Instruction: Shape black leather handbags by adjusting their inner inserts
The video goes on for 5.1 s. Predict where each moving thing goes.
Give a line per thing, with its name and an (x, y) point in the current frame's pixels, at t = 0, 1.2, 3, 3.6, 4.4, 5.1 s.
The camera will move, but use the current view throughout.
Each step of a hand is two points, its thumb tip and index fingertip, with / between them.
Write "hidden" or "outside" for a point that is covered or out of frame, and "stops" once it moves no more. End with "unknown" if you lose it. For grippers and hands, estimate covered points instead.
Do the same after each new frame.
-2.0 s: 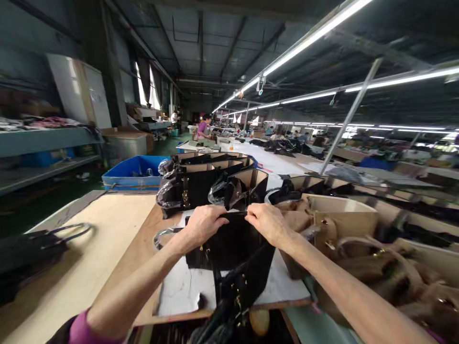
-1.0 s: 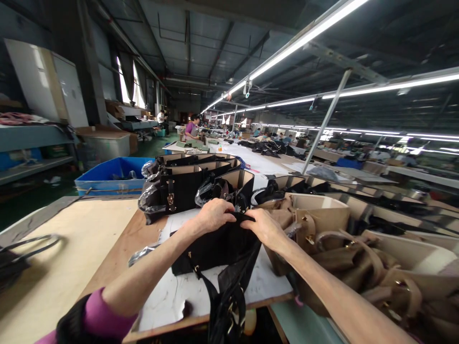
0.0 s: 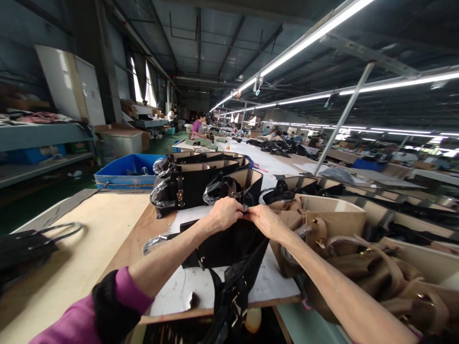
black leather handbag: (229, 250) (232, 252) (220, 238) (206, 261) (206, 256) (205, 251)
left hand: (242, 214)/(242, 216) (208, 216)/(210, 219) (170, 232)/(178, 228) (195, 226)/(214, 214) (215, 216)/(214, 221) (215, 214)/(213, 219)
right hand: (246, 216)/(246, 222) (259, 237)/(259, 235) (243, 257)/(239, 262) (246, 256)/(253, 236) (247, 234)/(246, 218) (244, 223)/(243, 222)

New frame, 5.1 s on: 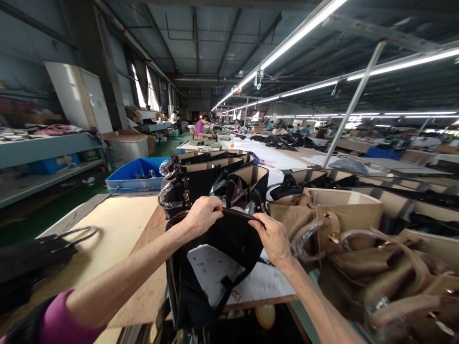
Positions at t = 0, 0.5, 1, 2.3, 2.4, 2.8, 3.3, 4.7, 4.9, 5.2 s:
black leather handbag: (213, 250) (212, 250) (213, 250) (219, 254) (218, 252) (217, 251) (235, 268) (239, 267) (244, 270) (245, 267)
left hand: (221, 213)/(220, 218) (218, 210)/(220, 213) (219, 210)/(220, 214) (204, 223)/(213, 219) (203, 223)/(213, 218) (204, 221)/(212, 218) (217, 225)/(224, 220) (197, 243)/(202, 245) (202, 242)/(206, 242) (211, 233)/(207, 244)
right hand: (251, 220)/(250, 220) (251, 218)/(251, 221) (242, 212)/(241, 218) (239, 210)/(241, 215) (236, 209)/(235, 211) (230, 207)/(229, 209) (254, 220)/(254, 226) (238, 218)/(241, 227) stops

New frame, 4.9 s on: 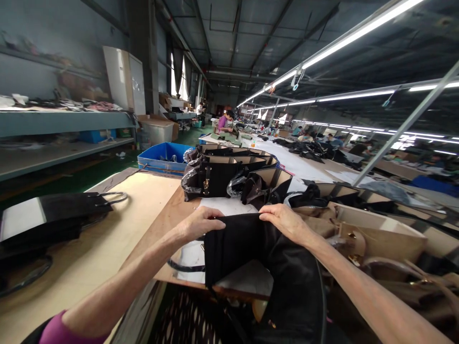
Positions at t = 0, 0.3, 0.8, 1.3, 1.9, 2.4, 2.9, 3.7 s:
black leather handbag: (260, 260) (260, 258) (254, 256) (257, 262) (259, 261) (265, 252) (241, 251) (252, 256)
left hand: (224, 226)/(227, 227) (234, 219)/(228, 229) (231, 220)/(227, 230) (232, 220)/(230, 230) (218, 226)/(216, 238) (230, 234)/(221, 240) (237, 216)/(243, 214) (246, 210)/(240, 216)
right hand: (261, 215)/(261, 222) (260, 214)/(260, 221) (247, 213)/(249, 220) (239, 219)/(240, 225) (248, 215)/(252, 224) (259, 213)/(265, 222) (253, 220)/(247, 212) (290, 246)/(287, 246)

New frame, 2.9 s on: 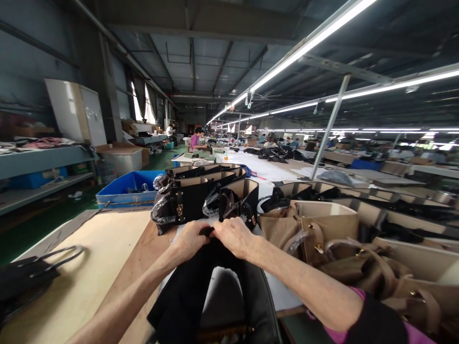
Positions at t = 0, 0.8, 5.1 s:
black leather handbag: (215, 277) (219, 279) (232, 191)
black leather handbag: (20, 279) hidden (228, 260)
left hand: (207, 240)/(214, 236) (216, 231)/(211, 239) unknown
right hand: (223, 239)/(217, 233) (259, 256)/(258, 257) (220, 237)/(228, 221)

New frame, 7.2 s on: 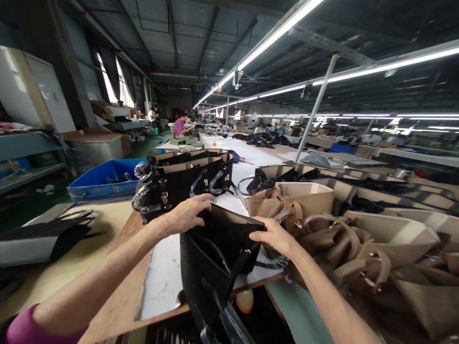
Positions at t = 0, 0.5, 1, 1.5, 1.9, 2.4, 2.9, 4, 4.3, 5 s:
black leather handbag: (219, 258) (215, 256) (213, 255) (213, 254) (213, 254) (213, 254) (211, 255) stops
left hand: (202, 221)/(209, 216) (206, 210)/(201, 214) (203, 208)/(201, 213) (204, 207)/(204, 211) (202, 207)/(202, 209) (201, 206)/(201, 208) (202, 207)/(200, 209) (197, 209)/(202, 206) (200, 204)/(204, 206) (200, 205)/(201, 210)
right hand: (252, 237)/(244, 228) (245, 228)/(243, 219) (242, 218)/(241, 220) (244, 215)/(239, 213) (244, 215)/(240, 215) (244, 217)/(240, 216) (232, 214)/(234, 217) (208, 204)/(211, 209) (208, 204)/(211, 208) (248, 218)/(251, 227)

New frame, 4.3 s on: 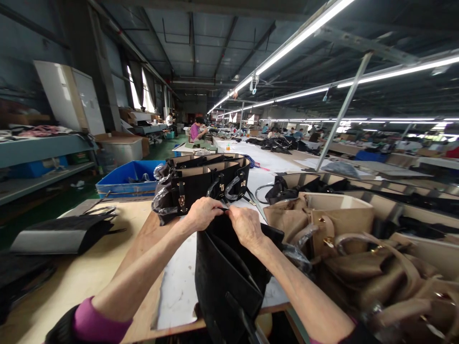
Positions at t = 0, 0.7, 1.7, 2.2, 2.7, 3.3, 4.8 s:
black leather handbag: (231, 269) (233, 272) (253, 296) (237, 269) (234, 266) (234, 267) (238, 265)
left hand: (220, 211)/(224, 213) (220, 212)/(221, 217) (247, 235)/(244, 217) (193, 278)/(204, 259) (194, 255)/(204, 250) (209, 242)/(212, 244) (204, 242)/(207, 248)
right hand: (228, 211)/(231, 216) (272, 231)/(276, 241) (250, 227)/(248, 225) (255, 223)/(256, 224) (258, 233)/(245, 221) (241, 226)/(242, 233) (238, 223)/(244, 228)

